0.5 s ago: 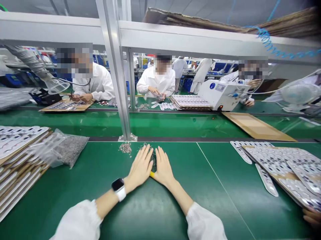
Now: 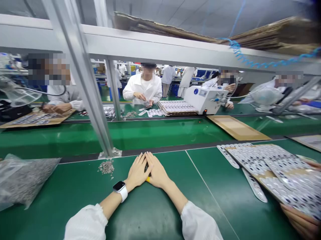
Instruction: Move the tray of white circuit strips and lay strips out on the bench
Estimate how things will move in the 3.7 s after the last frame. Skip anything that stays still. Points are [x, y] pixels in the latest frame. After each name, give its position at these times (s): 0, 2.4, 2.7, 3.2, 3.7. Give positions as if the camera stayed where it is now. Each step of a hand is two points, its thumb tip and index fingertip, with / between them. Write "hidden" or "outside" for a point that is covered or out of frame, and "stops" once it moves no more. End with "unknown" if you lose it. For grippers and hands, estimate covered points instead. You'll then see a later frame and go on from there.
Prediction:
cardboard tray of white circuit strips: [278, 173] [241, 203] [233, 199] [217, 202] outside
left hand: [152, 165]/[148, 155] [219, 198]/[208, 187] [205, 185]/[199, 176] [166, 189]/[167, 176] outside/[96, 237]
right hand: [144, 174]/[146, 156] [311, 186]/[320, 187] [296, 212]/[298, 217] [293, 210]/[286, 218] outside

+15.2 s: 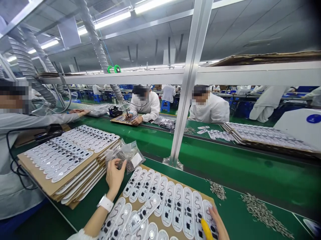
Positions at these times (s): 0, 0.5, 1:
left hand: [125, 162]/[119, 162] [128, 155]/[120, 155] [121, 171]/[111, 165]

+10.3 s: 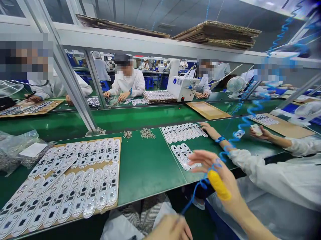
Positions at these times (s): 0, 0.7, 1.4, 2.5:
left hand: [193, 213]/[197, 233] [175, 163]/[180, 167] [174, 179]/[177, 177] [172, 175]/[174, 163]
right hand: [204, 170]/[195, 154] [170, 194]/[174, 194] [183, 172]/[170, 166] [179, 158]/[186, 151]

